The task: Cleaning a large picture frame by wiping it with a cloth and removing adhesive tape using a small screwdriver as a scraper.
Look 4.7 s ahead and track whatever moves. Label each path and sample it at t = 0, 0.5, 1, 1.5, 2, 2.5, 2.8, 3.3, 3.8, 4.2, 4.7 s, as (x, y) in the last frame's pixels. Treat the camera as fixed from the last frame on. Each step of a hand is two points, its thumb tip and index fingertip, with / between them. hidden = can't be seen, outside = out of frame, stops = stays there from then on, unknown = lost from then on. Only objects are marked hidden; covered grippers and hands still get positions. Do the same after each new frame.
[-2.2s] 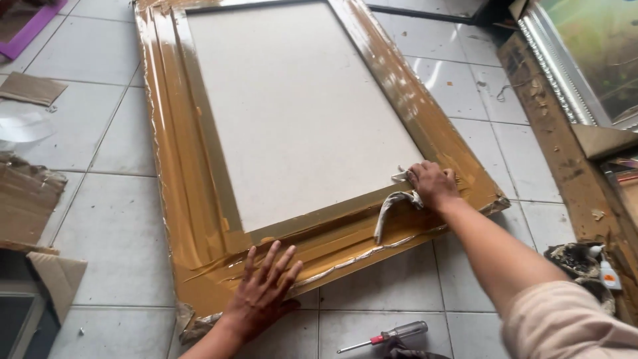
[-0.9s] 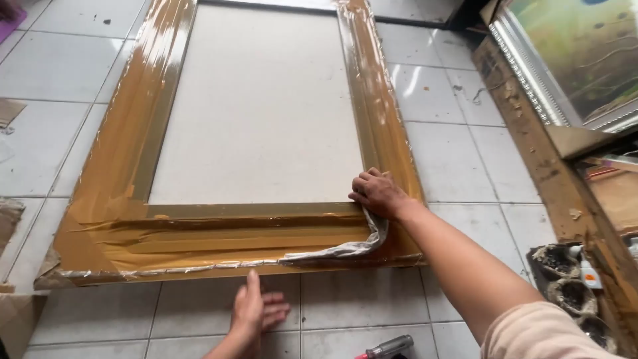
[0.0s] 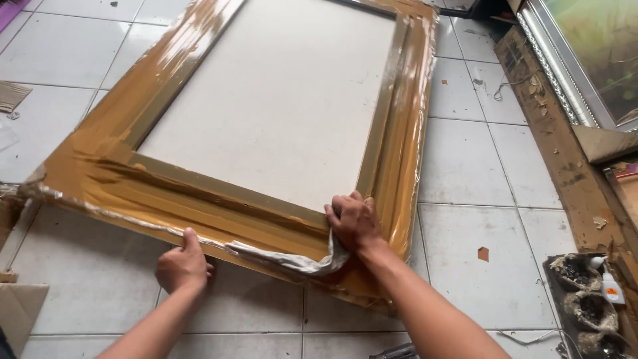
large tape-wrapped picture frame: (274, 105) (298, 95) (290, 119) (295, 116) (286, 114) (304, 97) (293, 102) (286, 107) (291, 101) (281, 100) (283, 105)
grey-white wiping cloth: (324, 261) (285, 181) (323, 277) (373, 183) (365, 163) (326, 169) (285, 183) (257, 198) (266, 185) (286, 203) (427, 165)
left hand: (186, 227)/(205, 260) (177, 167)/(172, 172) (292, 264)/(285, 229) (292, 270)/(284, 231) (300, 341)/(297, 283) (151, 286)/(156, 229) (100, 269)/(97, 209) (148, 216)/(134, 195) (146, 190)/(147, 187) (250, 215)/(240, 184) (303, 264)/(300, 198)
right hand: (326, 205)/(335, 218) (296, 166)/(290, 154) (320, 264)/(315, 245) (340, 192)/(356, 170) (320, 171)/(328, 176) (270, 166)/(287, 174) (226, 169)/(243, 177) (230, 212)/(243, 184) (223, 212)/(220, 178) (295, 192)/(312, 161) (424, 155)/(448, 151)

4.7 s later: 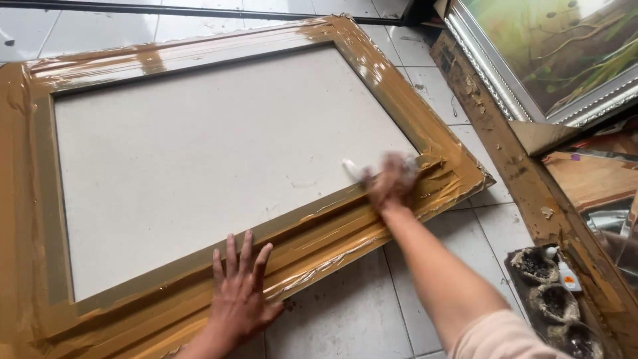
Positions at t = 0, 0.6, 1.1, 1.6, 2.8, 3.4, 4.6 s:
large tape-wrapped picture frame: (224, 160) (245, 167) (246, 169) (219, 187) (258, 204) (258, 204) (240, 155)
grey-white wiping cloth: (377, 174) (343, 211) (357, 217) (369, 216) (248, 282) (307, 323) (335, 320)
left hand: (282, 307)/(264, 243) (256, 323)/(236, 257) (273, 269)/(249, 234) (279, 281)/(251, 243) (316, 323)/(293, 282) (282, 319)/(330, 335) (241, 296)/(231, 268)
right hand: (372, 165)/(393, 157) (327, 216)/(337, 215) (353, 228)/(366, 192) (370, 215)/(367, 210) (303, 293)/(282, 285) outside/(304, 332) (339, 216)/(339, 195)

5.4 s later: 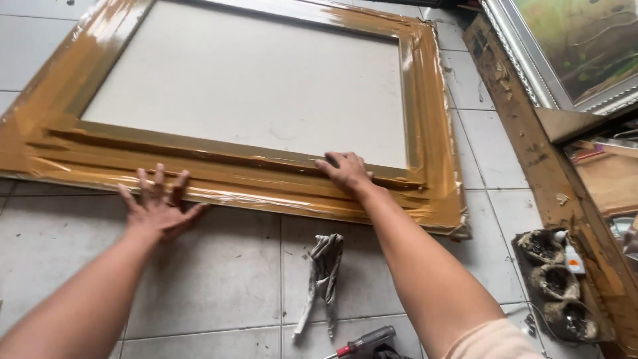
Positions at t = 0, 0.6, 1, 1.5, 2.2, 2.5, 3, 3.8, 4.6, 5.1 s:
large tape-wrapped picture frame: (261, 85) (267, 100) (267, 100) (267, 100) (267, 100) (292, 101) (305, 107) (295, 106) (308, 108) (312, 112)
grey-white wiping cloth: (323, 274) (349, 326) (439, 344) stops
small red-collared screwdriver: (357, 345) (357, 345) (357, 345) (357, 345) (537, 352) outside (561, 308) (557, 318) (535, 327) (564, 335)
left hand: (200, 209)/(185, 173) (304, 275)/(298, 276) (381, 337)/(366, 312) outside/(527, 350) (443, 262)/(438, 250) (425, 286)/(426, 265) (470, 296)/(464, 274) (418, 267)/(422, 260) (415, 277)/(424, 275) (448, 305)/(450, 300)
right hand: (313, 161)/(323, 156) (355, 298)/(345, 275) (398, 315)/(397, 291) (408, 331)/(412, 315) (459, 308)/(455, 303) (481, 323)/(469, 322) (467, 297)/(446, 285) (472, 284)/(457, 274) (461, 304)/(449, 283) (496, 287)/(500, 281)

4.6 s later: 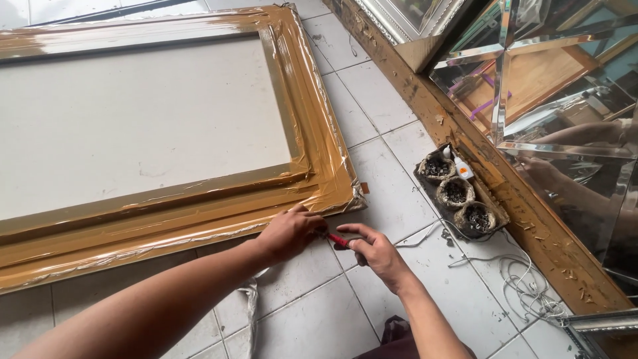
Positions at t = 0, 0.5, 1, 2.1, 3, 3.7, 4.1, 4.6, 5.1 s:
large tape-wrapped picture frame: (122, 128) (126, 130) (123, 131) (141, 134) (139, 131) stops
small red-collared screwdriver: (341, 240) (357, 238) (371, 239) (365, 245) (360, 243) (353, 254) (398, 219) (365, 216) (366, 213)
left hand: (316, 237)/(323, 232) (346, 248)/(352, 244) (303, 236)/(302, 186) (279, 246)/(281, 177) (276, 249)/(285, 180) (273, 248)/(281, 178) stops
right hand: (352, 243)/(340, 230) (367, 217)/(372, 211) (369, 247)/(373, 231) (366, 251)/(366, 231) (363, 241)/(363, 227) (361, 228)/(348, 243) (384, 212)/(386, 228) (354, 220)/(359, 223) (359, 215)/(362, 216)

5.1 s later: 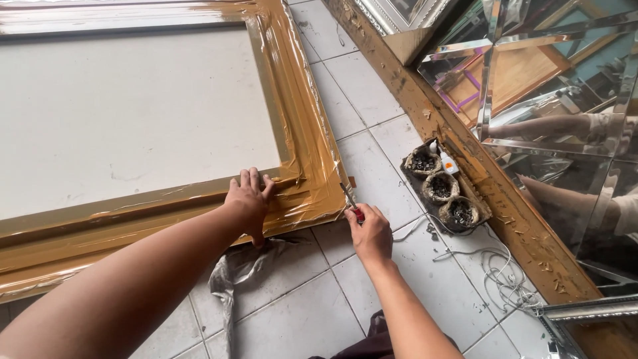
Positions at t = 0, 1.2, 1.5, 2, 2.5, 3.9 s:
small red-collared screwdriver: (357, 212) (376, 211) (360, 213) (360, 231) (360, 234) (365, 209)
left hand: (259, 250)/(267, 176) (258, 251)/(267, 177) (259, 251)/(267, 178) (270, 247)/(269, 175) (273, 245)/(269, 166) (267, 248)/(266, 168)
right hand: (348, 213)/(352, 214) (357, 213)/(363, 210) (350, 216)/(354, 215) (362, 235)/(361, 225) (363, 238)/(359, 225) (349, 209)/(353, 207)

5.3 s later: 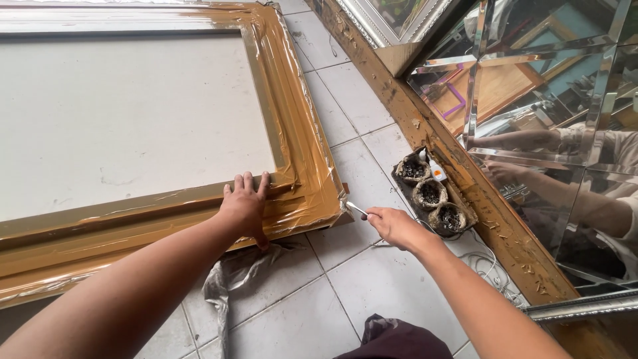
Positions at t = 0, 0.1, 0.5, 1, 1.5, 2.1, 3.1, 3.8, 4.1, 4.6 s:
small red-collared screwdriver: (367, 215) (368, 216) (368, 221) (367, 200) (360, 192) (352, 194) (357, 190) (360, 194) (357, 192) (392, 197)
right hand: (372, 216)/(364, 215) (372, 216)/(365, 216) (368, 217)/(368, 236) (375, 185)/(362, 200) (345, 201)/(347, 194) (348, 200)/(348, 196) (344, 204)/(345, 198) (349, 200)/(352, 202) (348, 199)/(351, 208) (381, 190)/(382, 198)

